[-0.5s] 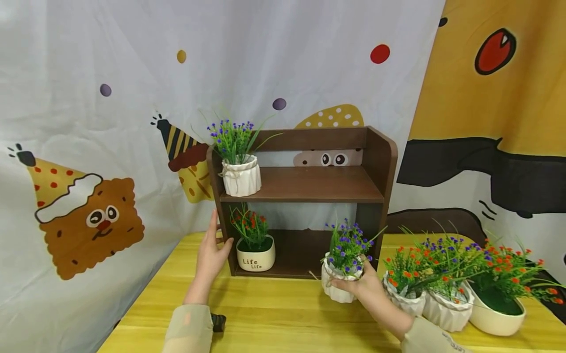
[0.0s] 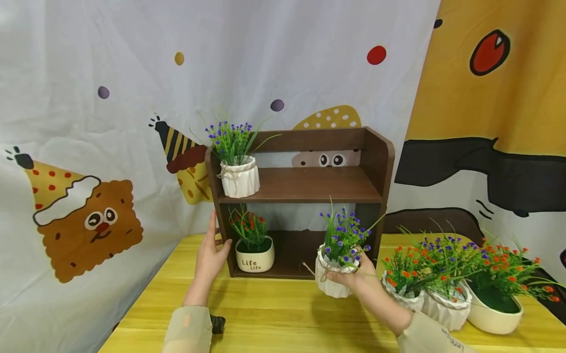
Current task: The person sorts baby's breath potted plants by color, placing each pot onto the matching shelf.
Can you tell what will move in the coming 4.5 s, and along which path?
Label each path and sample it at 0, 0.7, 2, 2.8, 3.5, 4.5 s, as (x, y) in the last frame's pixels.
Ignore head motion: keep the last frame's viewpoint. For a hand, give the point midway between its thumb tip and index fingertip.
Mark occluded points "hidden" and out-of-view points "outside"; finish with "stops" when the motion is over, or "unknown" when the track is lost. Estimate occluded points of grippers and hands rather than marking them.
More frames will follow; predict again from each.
white ribbed pot with purple flowers: (340, 264) (339, 251) (322, 196) (310, 152) (298, 141) (285, 141)

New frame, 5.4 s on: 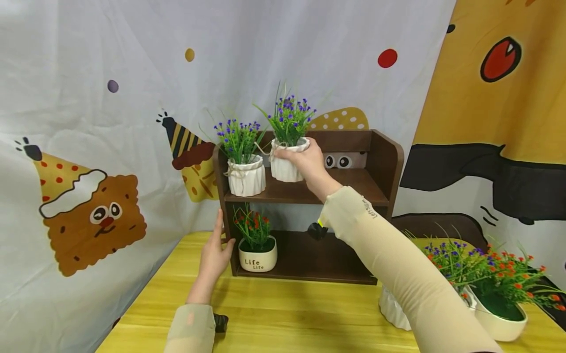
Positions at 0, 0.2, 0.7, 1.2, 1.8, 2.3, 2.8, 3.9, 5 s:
white ribbed pot with purple flowers: (289, 149) (289, 150) (291, 156) (290, 160) (287, 165) stops
right hand: (288, 145) (288, 146) (290, 151) (289, 155) (286, 159) (286, 161) (295, 163) (358, 321) (422, 302)

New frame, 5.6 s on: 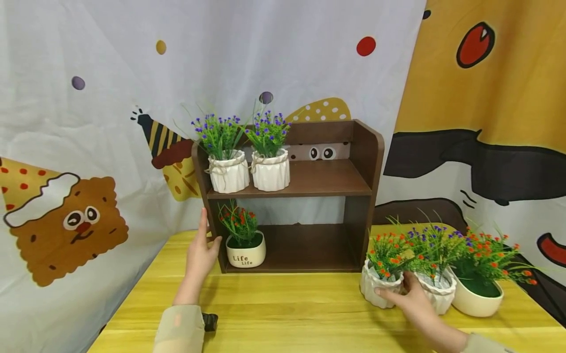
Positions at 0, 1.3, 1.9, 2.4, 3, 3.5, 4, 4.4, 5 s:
white ribbed pot with orange flowers: (382, 277) (380, 275) (377, 263) (373, 260) (369, 255) (362, 256) (348, 262) (333, 266) (314, 272)
right hand: (395, 279) (384, 272) (379, 261) (376, 257) (371, 252) (366, 254) (348, 262) (335, 267) (313, 271)

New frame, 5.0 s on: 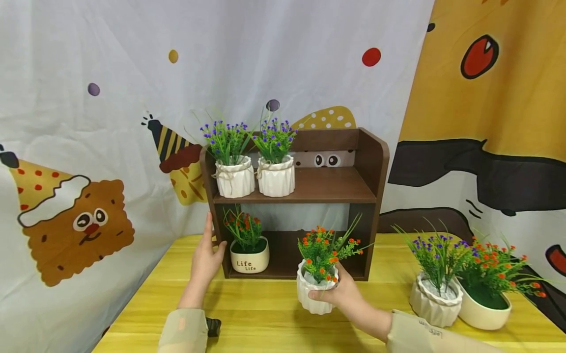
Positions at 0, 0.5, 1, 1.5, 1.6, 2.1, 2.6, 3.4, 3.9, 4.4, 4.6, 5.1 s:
white ribbed pot with orange flowers: (318, 277) (310, 276) (301, 266) (296, 255) (294, 253) (291, 248) stops
right hand: (317, 277) (309, 276) (302, 264) (295, 253) (293, 251) (291, 245) (290, 243) (289, 243) (290, 243) (311, 247) (324, 250) (358, 267)

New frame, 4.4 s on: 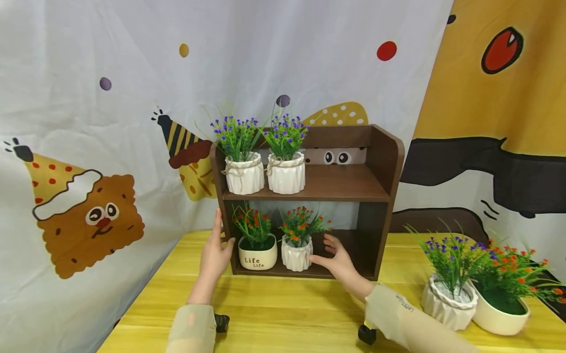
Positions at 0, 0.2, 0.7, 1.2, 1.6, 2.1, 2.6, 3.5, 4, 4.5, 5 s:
larger white ribbed pot with purple flowers: (450, 293) (450, 293) (450, 293) (450, 293) (450, 293) (452, 292) (451, 291) (441, 287) (435, 274) (439, 260) (454, 238)
right hand: (320, 245) (333, 249) (369, 267) (429, 287) (464, 292) (472, 291) (461, 287) (447, 283) (442, 270) (446, 257) (460, 234)

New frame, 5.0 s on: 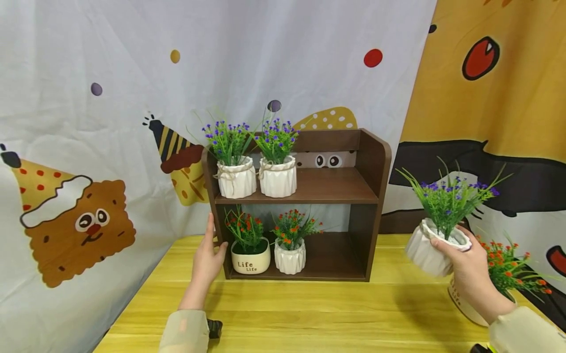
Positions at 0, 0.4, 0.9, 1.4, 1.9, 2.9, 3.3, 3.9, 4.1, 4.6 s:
larger white ribbed pot with purple flowers: (440, 236) (444, 229) (450, 217) (448, 204) (428, 194) (381, 177) (362, 169) (340, 163) (335, 163) (328, 163)
right hand: (446, 233) (451, 226) (458, 213) (456, 197) (431, 188) (384, 169) (365, 163) (344, 156) (338, 156) (330, 155)

